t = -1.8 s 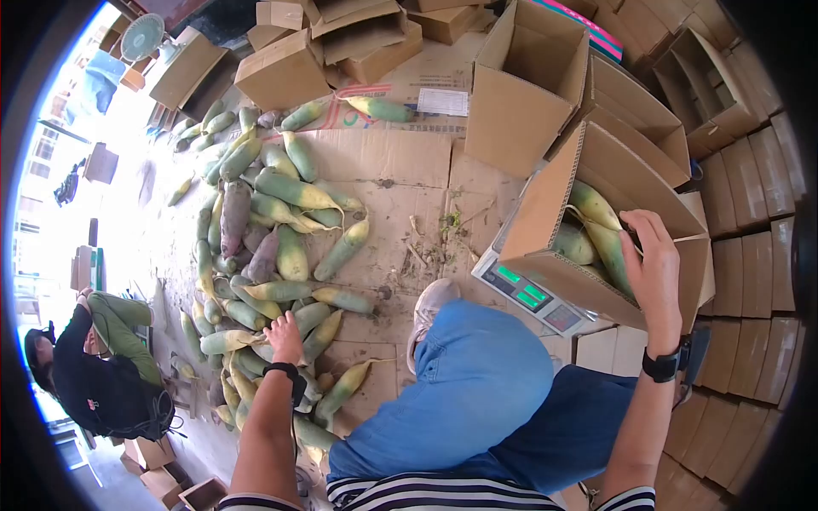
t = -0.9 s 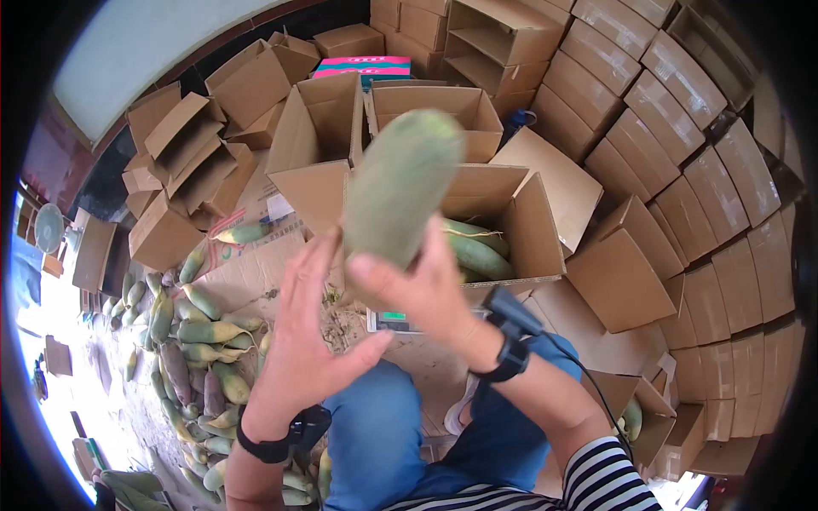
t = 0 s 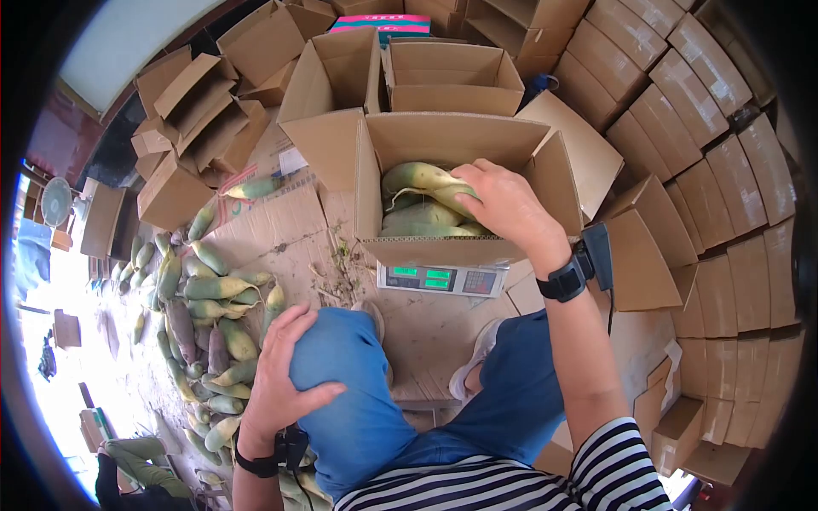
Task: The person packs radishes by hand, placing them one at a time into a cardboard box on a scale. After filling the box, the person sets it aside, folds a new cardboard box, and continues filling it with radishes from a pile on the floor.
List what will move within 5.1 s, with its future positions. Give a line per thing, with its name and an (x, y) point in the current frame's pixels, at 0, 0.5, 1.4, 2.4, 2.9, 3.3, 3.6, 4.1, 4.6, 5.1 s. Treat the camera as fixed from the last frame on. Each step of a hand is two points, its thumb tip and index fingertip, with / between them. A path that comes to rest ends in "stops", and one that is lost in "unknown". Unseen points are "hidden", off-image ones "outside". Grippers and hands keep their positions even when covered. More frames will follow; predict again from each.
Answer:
green and yellow radish with thin root: (458, 197) (458, 202) (446, 195) hidden hidden hidden hidden hidden (483, 210) (483, 210)
green radish with yellow tip: hidden hidden hidden (467, 206) (440, 213) stops
slender green radish with yellow tip: (274, 307) (274, 307) (274, 307) (274, 307) (271, 314) (277, 311) (298, 317) (339, 297) (489, 159) (484, 176)
left hand: (341, 392)/(312, 315) (295, 355)/(287, 345) (299, 362)/(299, 351) (299, 351)/(283, 341) (276, 348)/(260, 338) (295, 331)/(280, 331) (294, 325)/(304, 326) (318, 356)/(319, 308) (328, 371)/(326, 358) (310, 383)/(312, 374)
right hand: (461, 195)/(459, 176) (466, 203)/(465, 183) (446, 203)/(444, 184) (471, 223)/(455, 187) (414, 213)/(406, 203) (409, 210)/(402, 199) (414, 212)/(406, 198) (360, 246)/(302, 231) (511, 175)/(517, 137) (515, 151)/(519, 131)

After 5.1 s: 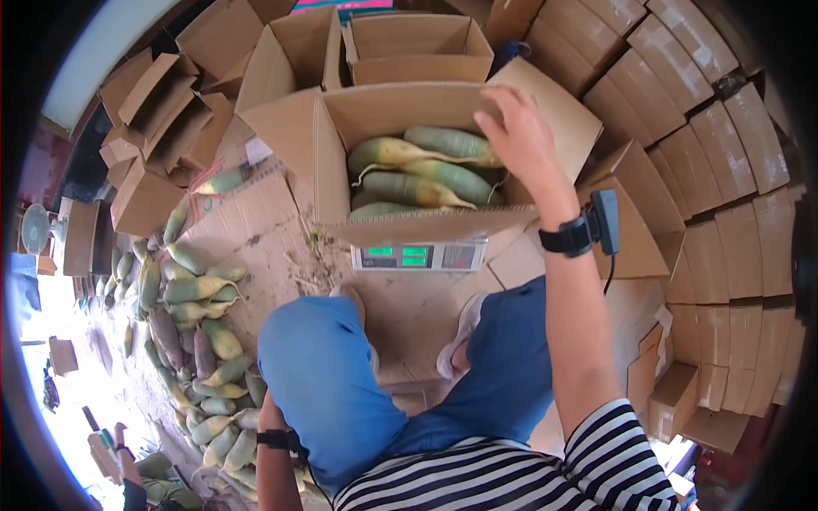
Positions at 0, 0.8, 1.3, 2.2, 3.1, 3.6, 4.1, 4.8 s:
open brown cardboard box: (422, 166) (422, 166) (422, 159) (423, 159) (435, 157) (433, 156) (549, 244) (578, 441)
open brown cardboard box: hidden hidden (610, 325) (749, 295) (569, 81) stops
left hand: (294, 376)/(296, 367) (165, 240)/(197, 201) (324, 167)/(312, 160) (320, 181)/(311, 162) (332, 183)/(314, 179) (330, 165)/(314, 170) (468, 216)/(452, 201) (607, 390)/(598, 380)
right hand: (483, 117)/(486, 96) (603, 169)/(602, 147) (589, 376)/(596, 368) (725, 348)/(728, 332) (555, 115)/(553, 103) (526, 142)/(539, 151) (643, 288)/(649, 303) (604, 468)/(604, 474)

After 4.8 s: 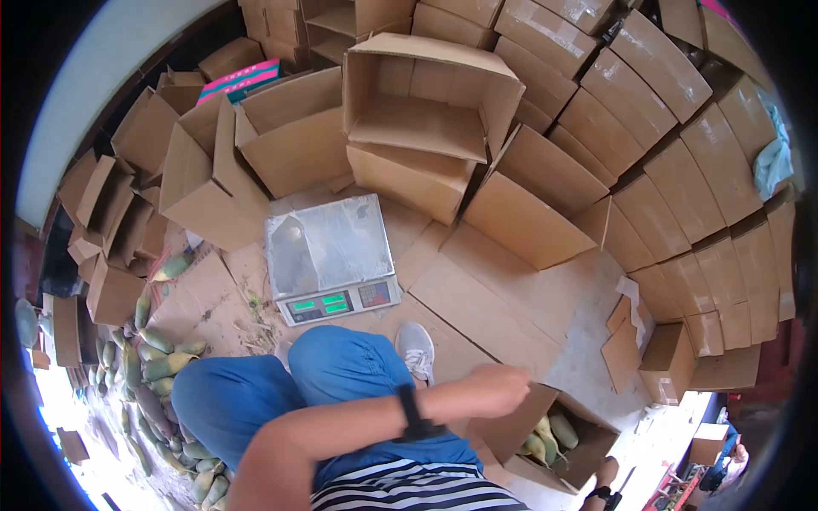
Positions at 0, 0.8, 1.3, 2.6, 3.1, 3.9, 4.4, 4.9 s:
open brown cardboard box: (550, 441) (492, 410) (492, 410) hidden hidden hidden hidden hidden
open brown cardboard box: (428, 100) (432, 94) (409, 114) (313, 206) (345, 211) stops
large gray-green radish: hidden hidden hidden (179, 428) (212, 413) (247, 397) (115, 268) (277, 242)
left hand: (522, 393)/(515, 384) (306, 291)/(299, 272) (312, 299)/(307, 279) (204, 298)/(188, 284) (103, 327)/(99, 312) (251, 410)/(232, 397) (152, 315)/(113, 279) (279, 417)/(261, 403)
right hand: (599, 457)/(603, 462) (460, 53)/(455, 72) (427, 100)/(427, 95) (262, 336)/(241, 314) (287, 363)/(275, 348) (278, 362)/(256, 343) (113, 327)/(108, 251) (287, 263)/(276, 227)

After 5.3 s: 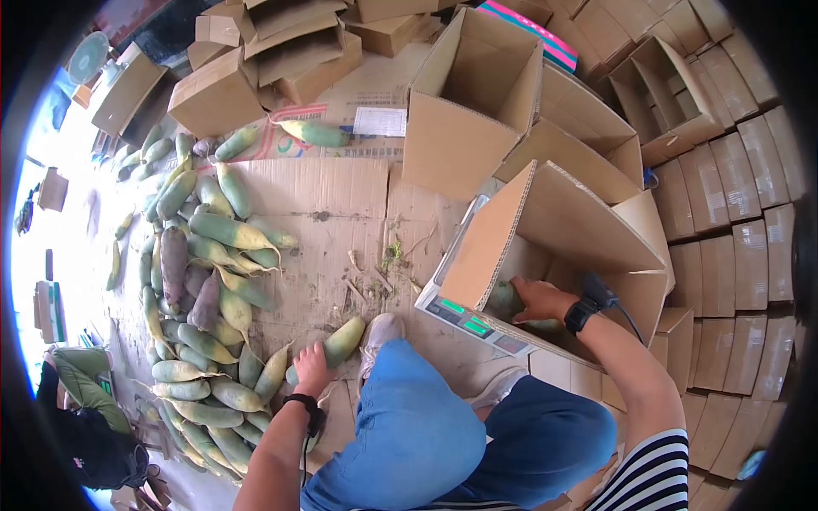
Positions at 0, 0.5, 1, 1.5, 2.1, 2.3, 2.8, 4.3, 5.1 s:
thick green radish with blunt yellow end: (332, 349) (319, 309) (647, 186) (525, 264) hidden hidden hidden hidden hidden
plump yellow-green radish: hidden hidden hidden (236, 396) (227, 393) (236, 394) (419, 501) (548, 327) hidden
green radish with pale root: hidden hidden hidden (205, 410) (205, 410) (205, 410) hidden (214, 408) (597, 430)
left hand: (333, 372)/(318, 343) (336, 371)/(312, 334) (495, 411)/(493, 319) (316, 424)/(303, 412) (242, 396)/(239, 378) (251, 406)/(239, 383) (412, 495)/(346, 351) (210, 396)/(207, 400) (503, 435)/(599, 422)
right hand: (516, 324)/(514, 286) (546, 295)/(542, 265) (636, 424)/(683, 309) (534, 305)/(538, 266) (574, 359)/(567, 326) (542, 398)/(529, 376) (458, 447)/(497, 411) (521, 405)/(513, 392) (574, 432)/(635, 384)

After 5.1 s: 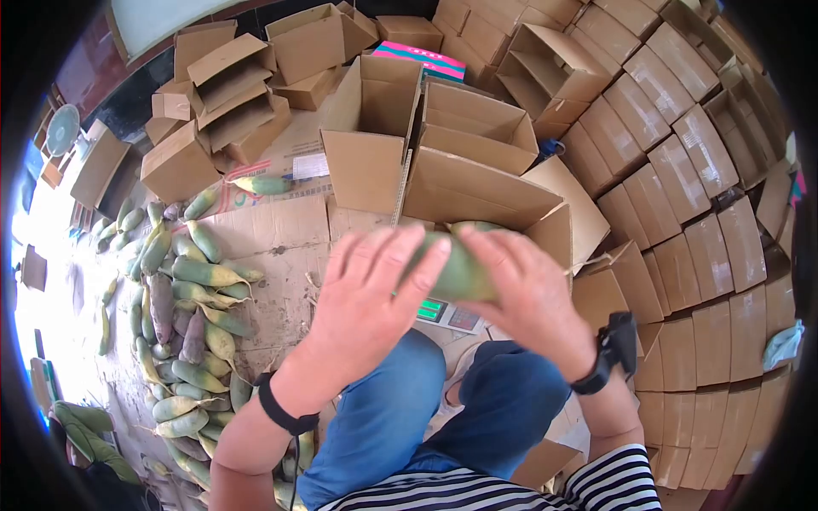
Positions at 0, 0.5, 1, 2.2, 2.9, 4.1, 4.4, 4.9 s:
green radish with pale root: (454, 268) (445, 232) hidden hidden hidden hidden hidden hidden
green and yellow radish with long root: (260, 394) (260, 394) (260, 394) (455, 231) (457, 233) hidden hidden hidden
stout dark green radish: (240, 390) (240, 390) (240, 390) hidden (240, 393) (290, 306) (487, 183) (500, 263)
left hand: (401, 309)/(436, 248) (275, 442)/(261, 434) (255, 423)/(246, 414) (403, 295)/(376, 224) (251, 421)/(237, 414) (295, 341)/(286, 308) (421, 273)/(404, 206) (266, 471)/(262, 444)
right hand: (467, 302)/(469, 228) (470, 241)/(465, 213) (419, 294)/(401, 264) (464, 237)/(473, 200) (482, 228)/(476, 231) (382, 270)/(384, 237) (459, 213)/(488, 163) (486, 227)/(488, 211)

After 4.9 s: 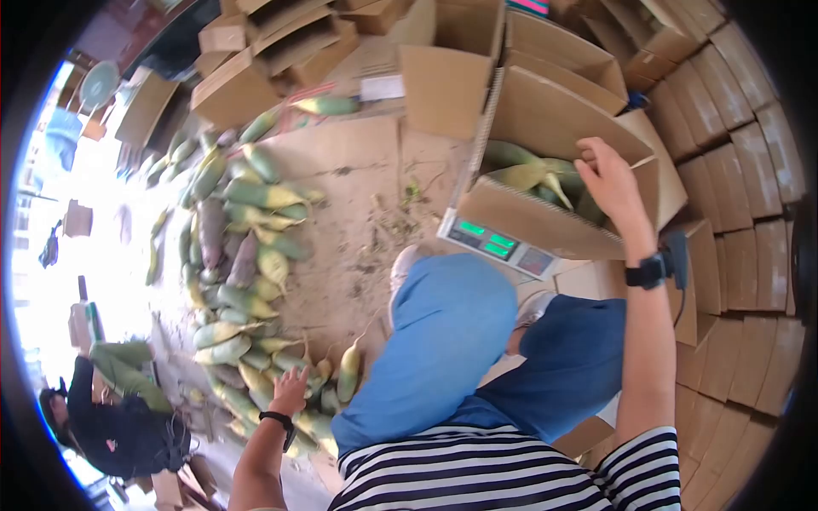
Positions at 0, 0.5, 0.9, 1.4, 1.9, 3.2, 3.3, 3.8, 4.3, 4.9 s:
long green radish with yellow tip: hidden (292, 364) (294, 359) (417, 132) (564, 156) (532, 152) stops
yellow-green radish with long root: hidden hidden hidden hidden hidden (330, 187) (426, 170) (571, 179) hidden hidden
short green radish: hidden hidden hidden hidden hidden hidden hidden hidden (289, 375) (289, 344)
left hand: (303, 402)/(303, 373) (316, 386)/(320, 371) (303, 354)/(298, 335) (301, 149)/(299, 90) (354, 291)/(342, 276) (322, 211)/(308, 169) (437, 207)/(416, 133) (354, 311)/(345, 301) (286, 378)/(278, 364) (301, 346)/(284, 333)
right hand: (580, 162)/(583, 145) (562, 180)/(566, 163) (563, 168)/(567, 155) (569, 168)/(615, 99) (579, 184)/(580, 140) (488, 190)/(487, 145) (479, 210)/(488, 134) (578, 203)/(580, 166) (572, 169)/(566, 153) (546, 162)/(544, 148)

